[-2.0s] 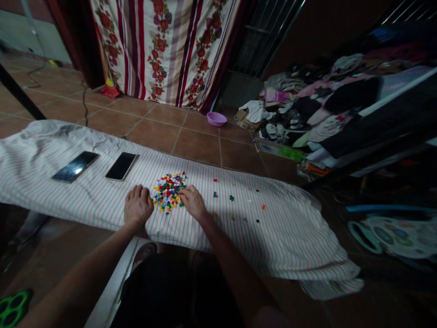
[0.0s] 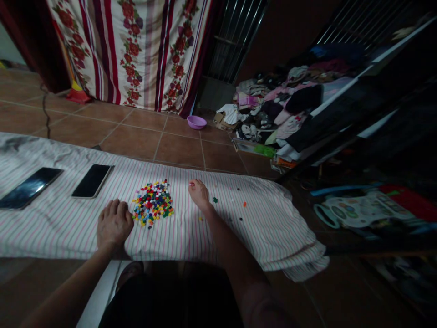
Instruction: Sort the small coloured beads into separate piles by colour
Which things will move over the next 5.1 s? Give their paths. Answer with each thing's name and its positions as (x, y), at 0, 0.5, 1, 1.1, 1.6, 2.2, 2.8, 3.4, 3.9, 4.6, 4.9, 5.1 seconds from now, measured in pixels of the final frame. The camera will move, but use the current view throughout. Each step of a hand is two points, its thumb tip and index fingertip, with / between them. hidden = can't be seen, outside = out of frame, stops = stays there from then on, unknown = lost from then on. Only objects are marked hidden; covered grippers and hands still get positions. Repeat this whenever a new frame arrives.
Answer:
pink bead: (190, 182) (225, 187) (230, 188) (230, 188) (229, 187) (229, 187) (228, 188) (228, 188) (228, 188) (228, 188) (228, 188) hidden
pink bead: hidden hidden hidden hidden hidden hidden hidden hidden (151, 183) (180, 180) (209, 180) (223, 183)
right hand: (192, 186)/(188, 184) (227, 190)/(223, 186) (230, 190)/(229, 187) (229, 190)/(228, 188) (229, 189)/(226, 187) (217, 181)/(214, 179) (158, 184)/(155, 184) (157, 186)/(153, 187) (155, 187)/(152, 187) (183, 184)/(178, 183) (211, 185)/(207, 181) (223, 186)/(220, 183)

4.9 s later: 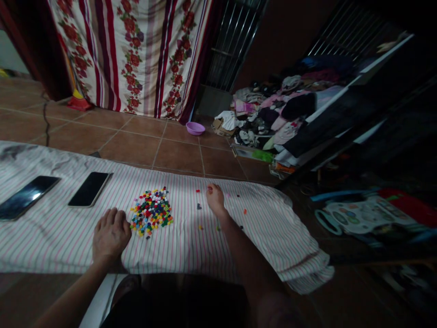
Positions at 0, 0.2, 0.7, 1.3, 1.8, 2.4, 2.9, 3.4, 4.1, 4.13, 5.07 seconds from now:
pink bead: (208, 187) (222, 190) (227, 195) stops
white bead: hidden hidden hidden hidden hidden hidden hidden (164, 191) (222, 198) (224, 198) (228, 206)
right hand: (210, 192)/(206, 188) (222, 193)/(219, 190) (229, 198)/(224, 195) (229, 197)/(225, 191) (209, 189)/(206, 186) (161, 197)/(156, 199) (161, 197)/(156, 198) (167, 196)/(162, 195) (223, 200)/(219, 198) (226, 201)/(222, 198) (231, 209)/(228, 208)

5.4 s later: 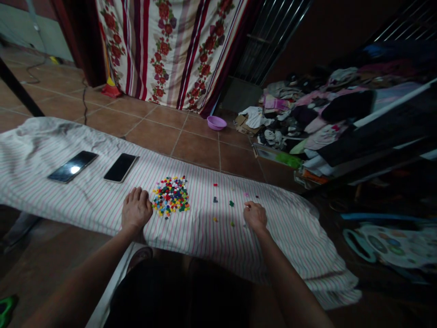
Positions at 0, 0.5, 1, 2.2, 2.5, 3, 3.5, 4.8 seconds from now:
dark brown bead: hidden hidden (186, 190) (201, 189) (225, 192) (256, 198) (257, 196) (260, 198)
right hand: (249, 209)/(245, 206) (221, 192)/(217, 191) (189, 195)/(184, 193) (203, 193)/(199, 191) (226, 196)/(223, 193) (257, 200)/(254, 197) (258, 199)/(254, 197) (233, 198)/(228, 196)

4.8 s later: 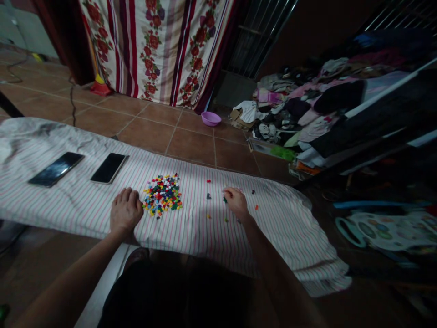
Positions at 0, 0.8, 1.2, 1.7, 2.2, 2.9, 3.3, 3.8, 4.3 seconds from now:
orange bead: hidden hidden (181, 194) (202, 195) (256, 210) (257, 206) stops
right hand: (227, 194)/(222, 192) (186, 197)/(180, 193) (183, 197)/(180, 195) (202, 198)/(200, 197) (257, 212)/(254, 211) (259, 209)/(255, 205) (258, 208)/(254, 204) (254, 206)/(250, 201) (192, 204)/(187, 203)

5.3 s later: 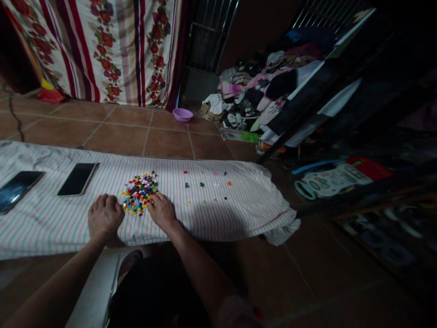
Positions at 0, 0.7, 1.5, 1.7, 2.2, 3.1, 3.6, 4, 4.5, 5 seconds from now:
dark brown bead: hidden (157, 204) (186, 180) (214, 175) (227, 174) stops
black bead: hidden hidden hidden hidden hidden hidden hidden hidden (156, 194) (174, 188)
right hand: (150, 204)/(148, 202) (158, 207)/(155, 203) (187, 182)/(186, 182) (215, 177)/(213, 176) (229, 176)/(228, 177) (227, 175)/(224, 173) (193, 182)/(190, 181) (164, 193)/(159, 193) (161, 196)/(158, 197) (175, 192)/(173, 191)

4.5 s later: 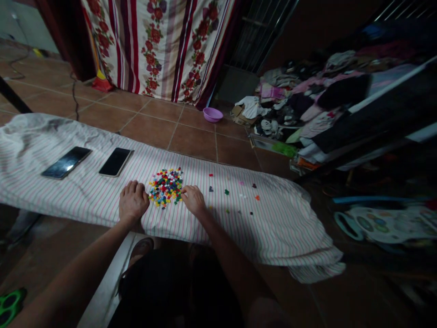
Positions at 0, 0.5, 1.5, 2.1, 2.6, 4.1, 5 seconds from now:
black bead: (181, 192) (200, 190) (264, 213) (263, 214) (263, 215) (260, 214) (260, 214)
black bead: (251, 213) (251, 213) hidden hidden (263, 217) (259, 215) (259, 215)
right hand: (183, 194)/(180, 195) (198, 193)/(196, 192) (262, 217)/(258, 214) (260, 218)/(257, 214) (261, 218)/(258, 214) (177, 195)/(171, 193) (175, 187)/(170, 184)

